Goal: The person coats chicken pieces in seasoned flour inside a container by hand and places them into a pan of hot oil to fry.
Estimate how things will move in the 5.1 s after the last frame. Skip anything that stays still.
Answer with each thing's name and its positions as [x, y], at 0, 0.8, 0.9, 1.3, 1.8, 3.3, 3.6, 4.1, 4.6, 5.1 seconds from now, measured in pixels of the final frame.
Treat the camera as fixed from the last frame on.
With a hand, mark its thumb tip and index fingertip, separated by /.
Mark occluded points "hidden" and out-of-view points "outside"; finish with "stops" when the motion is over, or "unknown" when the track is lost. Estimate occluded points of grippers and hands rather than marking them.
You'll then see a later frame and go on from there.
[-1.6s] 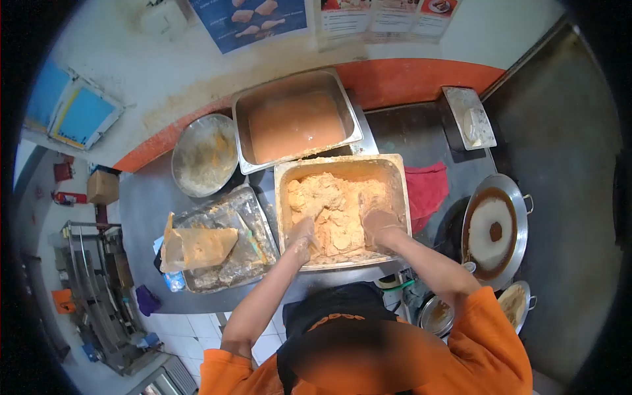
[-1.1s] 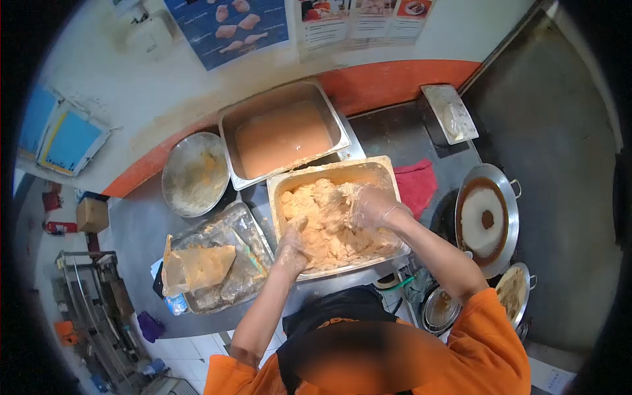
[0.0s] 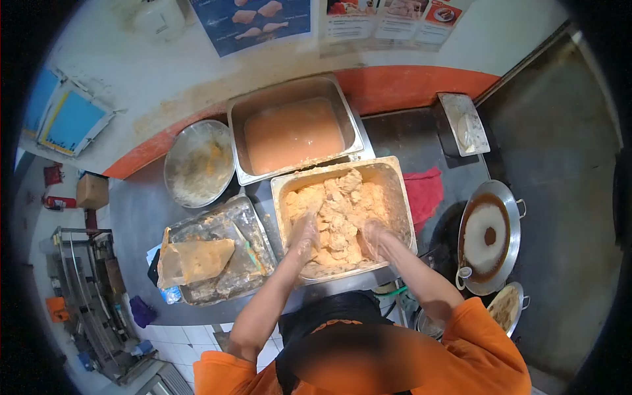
flour-coated chicken piece: hidden hidden hidden hidden hidden hidden hidden hidden [300, 243] [404, 246]
flour-coated chicken piece: hidden hidden hidden hidden hidden hidden hidden hidden [374, 220] [472, 244]
left hand: [309, 210]/[317, 224] [314, 178]/[320, 182] [323, 179]/[331, 186] [315, 204]/[319, 210] [333, 178]/[330, 185] [288, 223]/[302, 220] [323, 219]/[325, 193] [317, 237]/[322, 231] [310, 251]/[309, 243] [409, 250]/[413, 233]
right hand: [349, 222]/[353, 225] [362, 212]/[368, 210] [349, 209]/[354, 208] [345, 222]/[347, 218] [356, 187]/[359, 192] [355, 213]/[350, 210] [396, 193]/[393, 182] [360, 223]/[368, 214] [366, 236]/[367, 222] [475, 250]/[478, 238]

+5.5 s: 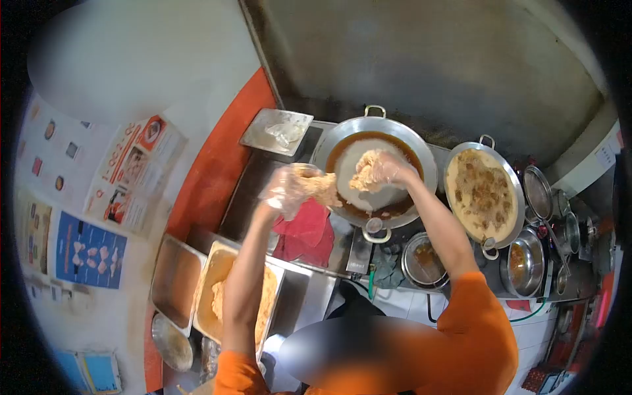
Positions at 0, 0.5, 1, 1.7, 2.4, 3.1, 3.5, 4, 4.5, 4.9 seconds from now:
flour-coated chicken piece: hidden hidden [232, 305] [207, 321] [301, 200] hidden hidden hidden hidden hidden
flour-coated chicken piece: hidden hidden [227, 275] [234, 275] [343, 184] hidden hidden hidden hidden hidden
flour-coated chicken piece: hidden hidden hidden hidden hidden hidden hidden [223, 290] [198, 295] [237, 227]
flour-coated chicken piece: hidden hidden hidden hidden hidden hidden hidden [238, 280] [222, 272] [296, 193]
left hand: [319, 185]/[316, 178] [351, 181]/[345, 177] [235, 314]/[237, 302] [212, 327]/[202, 314] [302, 203]/[298, 198] [263, 237]/[269, 227] [223, 296]/[216, 290] [221, 288]/[221, 285] [202, 300]/[199, 289] [239, 223]/[239, 213]
right hand: [371, 179]/[366, 170] [375, 168]/[375, 165] [232, 275]/[231, 275] [240, 280]/[239, 274] [346, 188]/[348, 180] [262, 204]/[257, 195] [252, 292]/[253, 282] [241, 282]/[240, 273] [225, 278]/[221, 270] [298, 194]/[292, 191]

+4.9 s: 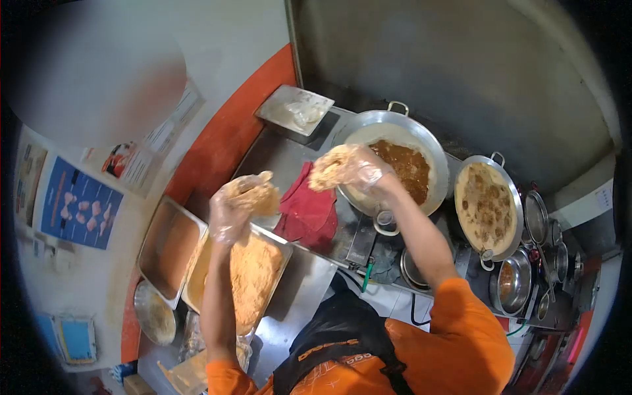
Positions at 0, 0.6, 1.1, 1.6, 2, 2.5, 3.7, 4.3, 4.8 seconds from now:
flour-coated chicken piece: hidden hidden hidden [225, 300] [193, 302] [176, 310] [184, 287] [354, 159] hidden
flour-coated chicken piece: hidden hidden hidden hidden hidden hidden [228, 243] [378, 150] hidden
left hand: [262, 192]/[262, 182] [369, 167]/[363, 151] [226, 272]/[227, 265] [220, 304]/[219, 301] [198, 310]/[192, 294] [181, 312]/[177, 304] [191, 291]/[185, 278] [350, 168]/[345, 158] [346, 164]/[345, 162]
right hand: [332, 171]/[324, 167] [402, 164]/[398, 159] [251, 259]/[250, 253] [261, 268]/[264, 263] [243, 255]/[243, 252] [214, 286]/[209, 281] [236, 238]/[235, 232] [385, 143]/[383, 136] [373, 122]/[372, 117]

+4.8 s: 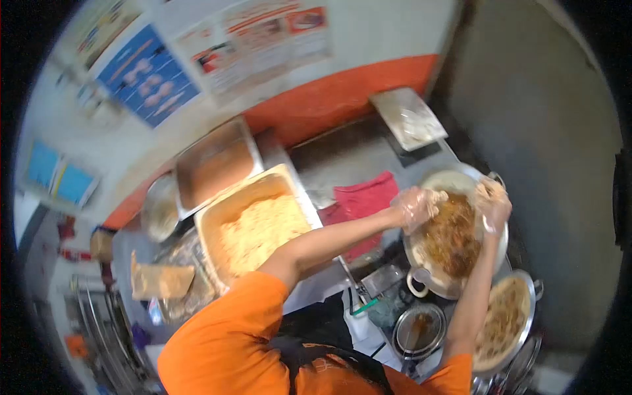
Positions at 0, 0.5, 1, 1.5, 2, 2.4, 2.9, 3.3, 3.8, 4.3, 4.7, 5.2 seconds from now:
flour-coated chicken piece: hidden hidden [262, 247] [262, 218] [274, 196] [456, 237] [485, 251] hidden hidden hidden hidden hidden
flour-coated chicken piece: hidden hidden hidden hidden [230, 241] [228, 233] [369, 215] [449, 245] hidden hidden hidden hidden
left hand: [428, 207]/[427, 204] [238, 240]/[241, 238] [238, 242]/[238, 237] [223, 241]/[224, 233] [237, 234]/[236, 229] [229, 230]/[228, 224] [383, 202]/[381, 210] [451, 250]/[445, 237] [279, 228]/[279, 220] [241, 243]/[237, 239] [224, 228]/[223, 220] [214, 225]/[211, 211]
right hand: [478, 189]/[480, 184] [289, 242]/[285, 235] [273, 255]/[261, 248] [262, 220]/[261, 212] [278, 201]/[277, 189] [460, 241]/[463, 238] [490, 250]/[491, 247] [519, 240]/[524, 231] [319, 202]/[317, 182] [267, 237]/[269, 230] [260, 261]/[268, 254] [281, 235]/[282, 229]

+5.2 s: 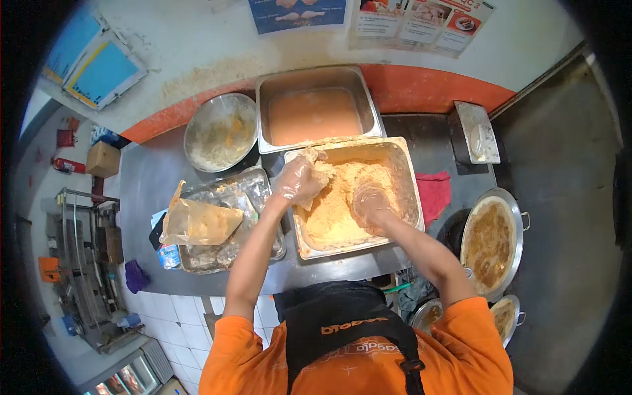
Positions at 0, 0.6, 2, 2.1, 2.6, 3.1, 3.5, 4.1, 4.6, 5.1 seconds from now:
flour-coated chicken piece: hidden hidden hidden hidden [327, 205] [325, 188] [337, 189] [498, 240] hidden hidden
flour-coated chicken piece: hidden hidden hidden hidden hidden [377, 176] [400, 181] [507, 257] hidden hidden
left hand: [324, 175]/[321, 157] [322, 186]/[327, 166] [328, 186]/[336, 170] [330, 198]/[339, 186] [326, 201]/[334, 190] [321, 191]/[321, 176] [339, 191]/[339, 180] [494, 240]/[501, 234] [493, 236]/[496, 230] [307, 194]/[310, 180]
right hand: [361, 202]/[361, 195] [351, 209]/[356, 200] [353, 202]/[357, 191] [365, 191]/[370, 184] [375, 187]/[374, 181] [377, 191]/[374, 186] [400, 183]/[399, 176] [505, 259]/[507, 250] [510, 256]/[510, 250] [357, 221]/[353, 210]

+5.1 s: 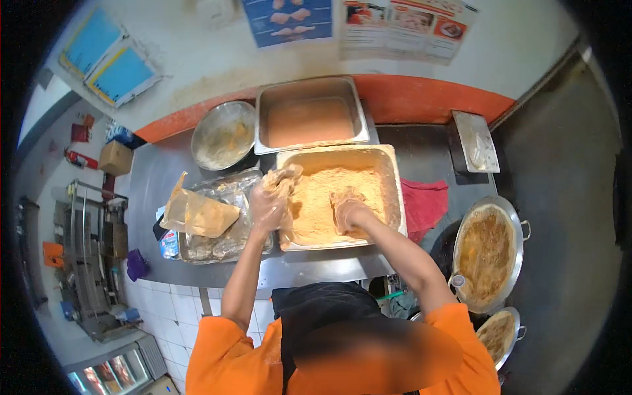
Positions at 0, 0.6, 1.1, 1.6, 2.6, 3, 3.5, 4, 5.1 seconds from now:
flour-coated chicken piece: hidden hidden hidden hidden [324, 189] [348, 168] [511, 229] hidden hidden
flour-coated chicken piece: hidden hidden hidden hidden hidden [305, 205] [369, 187] [498, 229] hidden
left hand: [290, 187]/[293, 175] [256, 232]/[255, 219] [240, 228]/[243, 219] [246, 227]/[247, 217] [290, 210]/[292, 207] [309, 207]/[307, 205] [374, 201]/[378, 189] [500, 225]/[505, 224] [287, 219]/[288, 203]
right hand: [345, 221]/[342, 211] [305, 218]/[309, 203] [317, 195]/[316, 179] [318, 199]/[317, 173] [323, 192]/[322, 181] [350, 177]/[351, 175] [511, 234]/[511, 228] [519, 253]/[517, 253] [353, 219]/[355, 214]

